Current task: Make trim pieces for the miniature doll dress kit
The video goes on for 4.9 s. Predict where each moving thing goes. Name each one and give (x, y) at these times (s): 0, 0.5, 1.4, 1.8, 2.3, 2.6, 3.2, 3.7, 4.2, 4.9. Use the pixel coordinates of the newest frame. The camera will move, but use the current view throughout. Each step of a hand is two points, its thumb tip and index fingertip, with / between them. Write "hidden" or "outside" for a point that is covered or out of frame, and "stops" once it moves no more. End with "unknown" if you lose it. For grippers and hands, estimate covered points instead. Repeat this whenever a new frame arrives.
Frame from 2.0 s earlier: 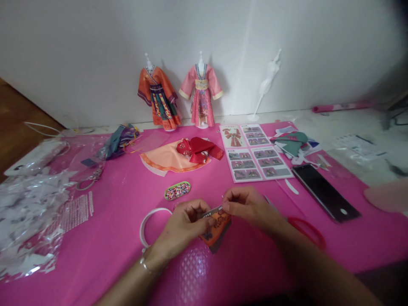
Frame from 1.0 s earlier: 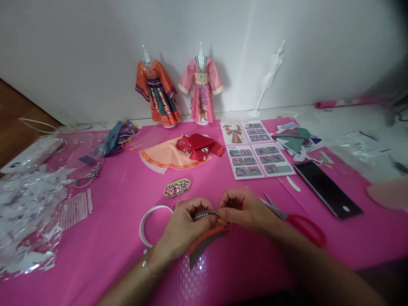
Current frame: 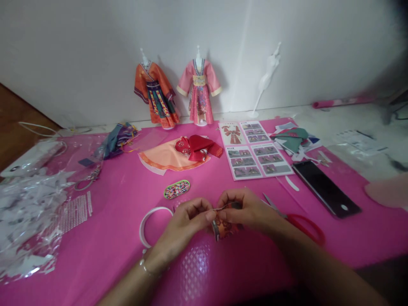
orange butterfly-print fabric piece: (224, 225) (223, 202) (197, 195) (204, 198) (202, 200) (202, 202) (203, 202) (204, 205) stops
left hand: (220, 214)/(213, 218) (213, 205)/(206, 210) (206, 199)/(206, 201) (213, 208)/(211, 207) (215, 209)/(210, 217) (217, 209)/(212, 217) (220, 213)/(215, 216) (221, 215)/(217, 220) (222, 218)/(217, 222) (223, 221)/(220, 220)
right hand: (214, 218)/(218, 214) (223, 200)/(221, 195) (214, 211)/(206, 216) (222, 195)/(226, 209) (218, 196)/(222, 208) (214, 213)/(218, 210) (216, 210)/(219, 210) (216, 215)/(222, 215) (216, 217)/(220, 217) (216, 218)/(221, 217)

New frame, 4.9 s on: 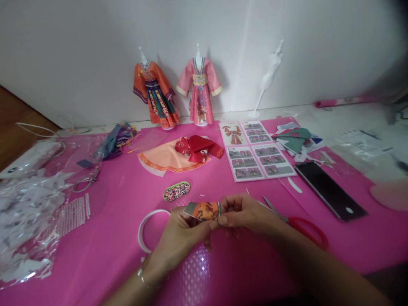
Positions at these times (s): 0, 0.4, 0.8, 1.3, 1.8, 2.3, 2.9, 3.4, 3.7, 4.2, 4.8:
orange butterfly-print fabric piece: (204, 211) (204, 211) (203, 210) (199, 204) (202, 205) (202, 205) (202, 206) (197, 202) (175, 193) (157, 194) (163, 193)
small white tape backing strip: hidden hidden hidden hidden hidden hidden (219, 210) (224, 205) (221, 193) (207, 192) (206, 194)
left hand: (224, 226)/(221, 225) (224, 227)/(220, 227) (224, 226)/(217, 230) (216, 213)/(213, 215) (215, 214)/(216, 214) (216, 215)/(218, 217) (217, 216)/(216, 218) (204, 214)/(208, 209) (184, 203)/(188, 197) (171, 202)/(173, 193) (177, 199)/(178, 191)
right hand: (216, 223)/(222, 222) (216, 223)/(223, 222) (217, 222)/(221, 222) (223, 215)/(217, 216) (223, 216)/(218, 221) (226, 214)/(222, 221) (227, 213)/(224, 217) (227, 204)/(229, 207) (227, 193)/(225, 196) (211, 193)/(211, 194) (209, 194)/(209, 193)

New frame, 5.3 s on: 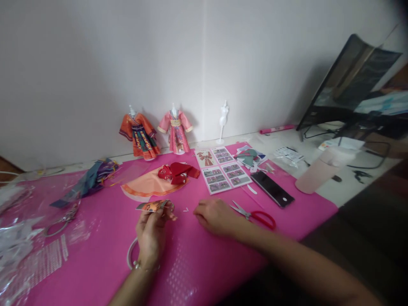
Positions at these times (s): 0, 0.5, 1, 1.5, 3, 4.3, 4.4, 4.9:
orange butterfly-print fabric piece: (154, 207) (160, 208) (164, 207) (207, 272) (213, 260) (198, 253) stops
white tape roll: (136, 253) (136, 253) (136, 253) (136, 253) (136, 253) (143, 251) (135, 250) (120, 234)
red-handled scissors: (254, 217) (258, 216) (262, 215) stops
left hand: (165, 210)/(165, 204) (172, 211)/(170, 207) (175, 213)/(176, 208) (197, 295)/(212, 296) (211, 272)/(213, 248) (152, 256)/(153, 264) (144, 251)/(146, 260) (155, 223)/(155, 216)

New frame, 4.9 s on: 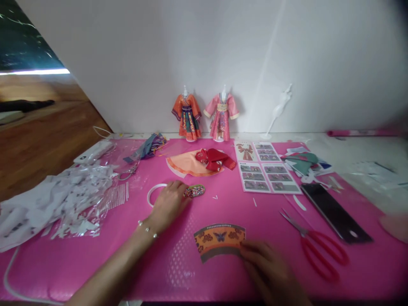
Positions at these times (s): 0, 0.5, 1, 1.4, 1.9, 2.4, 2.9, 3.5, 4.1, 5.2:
oval tray of colorful beads: (194, 191) (201, 198) (217, 210) stops
pink bead picker pen: (294, 208) (294, 208) (294, 204) (293, 202) (243, 207) (238, 188) (232, 197) stops
left hand: (187, 196)/(188, 191) (203, 200)/(205, 195) (217, 215)/(220, 207) (208, 216)/(214, 207) (211, 218)/(212, 204) stops
right hand: (252, 263)/(242, 255) (252, 259)/(242, 253) (300, 213)/(296, 215) (303, 206)/(307, 214) (243, 195)/(233, 189) (227, 192)/(228, 197) (222, 200)/(221, 201) stops

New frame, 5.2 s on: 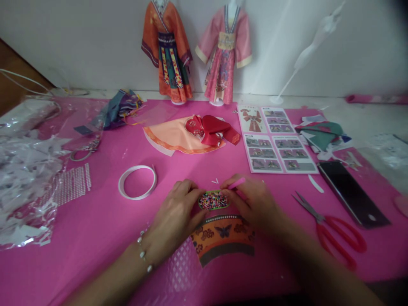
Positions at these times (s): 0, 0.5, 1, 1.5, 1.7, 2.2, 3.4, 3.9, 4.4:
pink bead picker pen: (237, 184) (239, 183) (236, 184) (235, 184) (238, 182) (237, 183) (232, 186) (246, 175) (239, 179)
right hand: (225, 190)/(224, 192) (229, 190)/(224, 188) (227, 192)/(224, 192) (225, 191)/(225, 194) (227, 189)/(227, 191) (227, 190)/(226, 192) (222, 194)/(223, 198) (231, 182)/(231, 186) (240, 177)/(239, 173)

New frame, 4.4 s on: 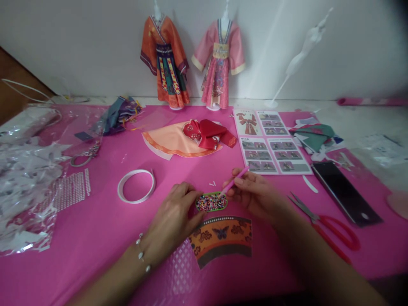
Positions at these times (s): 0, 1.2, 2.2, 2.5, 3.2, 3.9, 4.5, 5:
pink bead picker pen: (234, 181) (242, 176) (220, 228) (212, 213) (249, 169) (234, 181) (226, 183) (225, 184)
right hand: (235, 179)/(234, 175) (240, 169)/(236, 169) (222, 200)/(226, 200) (218, 223)/(221, 222) (237, 175)/(236, 174) (221, 189)/(219, 191) (215, 191)/(213, 191) (214, 191)/(212, 192)

